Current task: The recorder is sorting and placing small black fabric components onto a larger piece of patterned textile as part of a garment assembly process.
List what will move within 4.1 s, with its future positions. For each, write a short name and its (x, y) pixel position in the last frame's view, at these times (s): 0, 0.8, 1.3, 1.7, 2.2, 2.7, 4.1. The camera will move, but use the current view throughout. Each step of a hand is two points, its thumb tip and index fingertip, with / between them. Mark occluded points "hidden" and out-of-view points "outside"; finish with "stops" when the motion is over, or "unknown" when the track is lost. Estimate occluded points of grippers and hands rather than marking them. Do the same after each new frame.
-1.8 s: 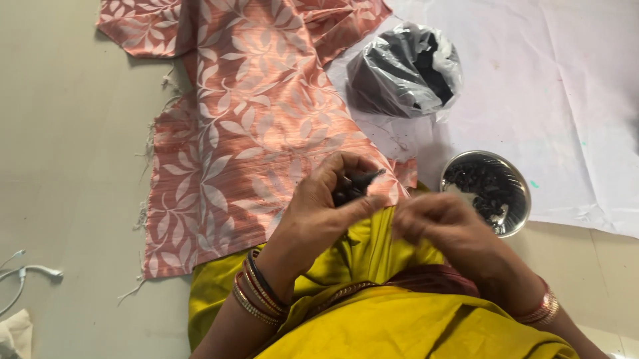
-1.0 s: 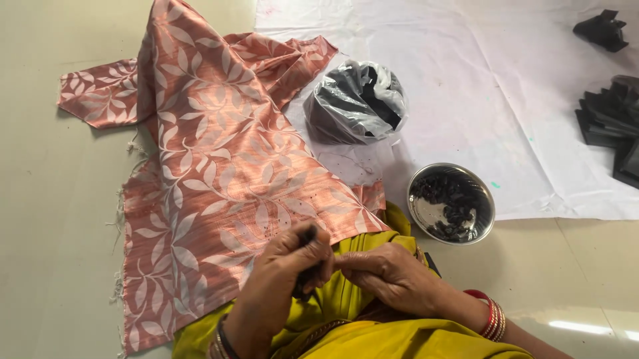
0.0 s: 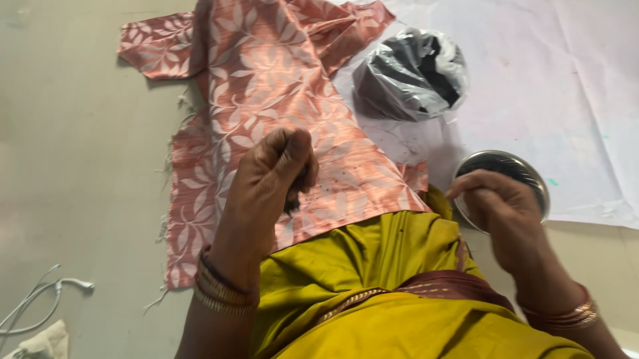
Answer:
strand of black fabric pieces: (295, 189) (295, 170) (290, 166) stops
left hand: (296, 134)/(305, 168) (303, 137)/(303, 131) (346, 207)/(345, 157) (357, 194)/(370, 207) (256, 170)/(263, 171) (408, 224)/(413, 195) (395, 235)/(396, 232)
right hand: (471, 197)/(449, 198) (417, 206)/(397, 203) (398, 191)/(371, 170) (422, 165)/(401, 139) (436, 196)/(427, 213) (423, 216)/(421, 223) (482, 196)/(481, 189)

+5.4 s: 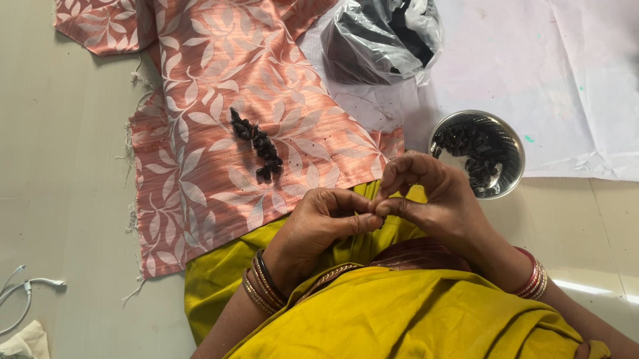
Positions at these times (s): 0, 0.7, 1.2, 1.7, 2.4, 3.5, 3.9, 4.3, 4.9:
small black fabric piece: hidden (359, 183) (358, 178) (358, 176) (355, 175) (340, 168) (350, 170) (348, 179) (340, 170)
left hand: (373, 222)/(379, 215) (349, 186)/(355, 184) (354, 186)/(359, 189) (351, 183)/(357, 185) (355, 184)/(357, 178) (337, 175)/(338, 173) (342, 175)/(345, 170) (340, 177)/(343, 176) (328, 169)/(333, 165)
right hand: (383, 205)/(387, 180) (370, 198)/(368, 178) (369, 197)/(370, 183) (366, 193)/(367, 178) (370, 194)/(364, 183) (353, 193)/(351, 172) (360, 177)/(356, 190) (365, 175)/(356, 189) (378, 174)/(366, 179)

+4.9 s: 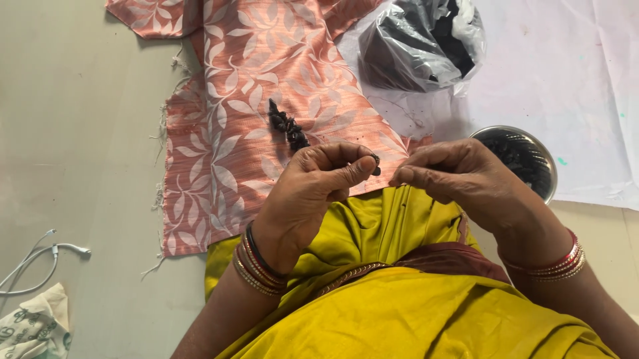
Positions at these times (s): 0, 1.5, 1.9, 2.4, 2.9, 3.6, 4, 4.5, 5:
small black fabric piece: (376, 166) (371, 167) (389, 178) (382, 175) (370, 168) (376, 178) (391, 193) (363, 165) (348, 159)
left hand: (365, 163)/(369, 160) (372, 173)/(371, 168) (376, 178)/(376, 172) (376, 178)/(376, 173) (368, 170)/(368, 166) (366, 175)/(368, 173) (382, 194)/(388, 193) (360, 173)/(362, 169) (342, 163)/(340, 154)
right hand: (412, 173)/(397, 178) (425, 190)/(417, 196) (392, 223)/(372, 223) (392, 211)/(374, 212) (389, 201)/(371, 205) (380, 197)/(369, 203) (408, 195)/(399, 200) (421, 200)/(394, 182) (518, 201)/(421, 171)

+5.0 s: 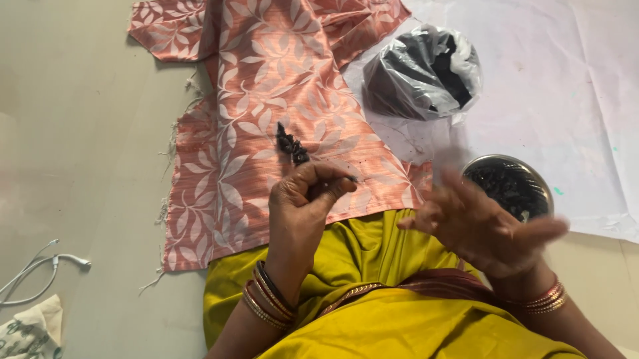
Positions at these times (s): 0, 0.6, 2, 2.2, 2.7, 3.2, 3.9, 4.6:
small black fabric piece: (352, 181) hidden (376, 199) (377, 200) (358, 180) hidden hidden hidden
left hand: (347, 184)/(346, 176) (370, 201)/(371, 194) (371, 205)/(368, 200) (372, 204)/(372, 198) (359, 190)/(355, 184) (372, 204)/(368, 193) (352, 186)/(352, 183) (376, 204)/(374, 199)
right hand: (508, 225)/(420, 195) (410, 223)/(363, 174) (492, 167)/(480, 162) (426, 208)/(398, 188) (473, 201)/(437, 217) (429, 229)/(373, 183) (447, 168)/(409, 164) (437, 187)/(417, 168)

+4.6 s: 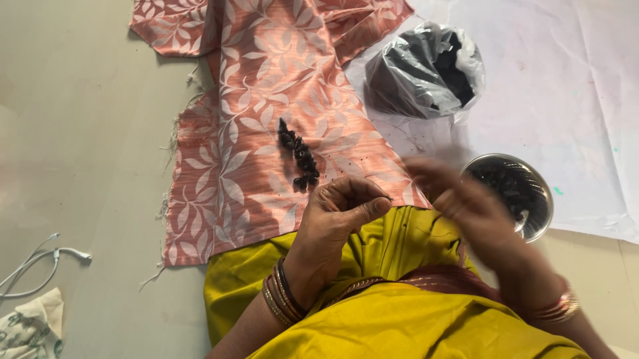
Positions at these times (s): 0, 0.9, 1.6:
small black fabric piece: hidden (397, 204) (366, 177)
left hand: (383, 202)/(381, 196) (386, 207)/(390, 198) (360, 186)/(365, 179)
right hand: (444, 186)/(425, 166) (470, 186)/(387, 161) (404, 229)/(371, 188)

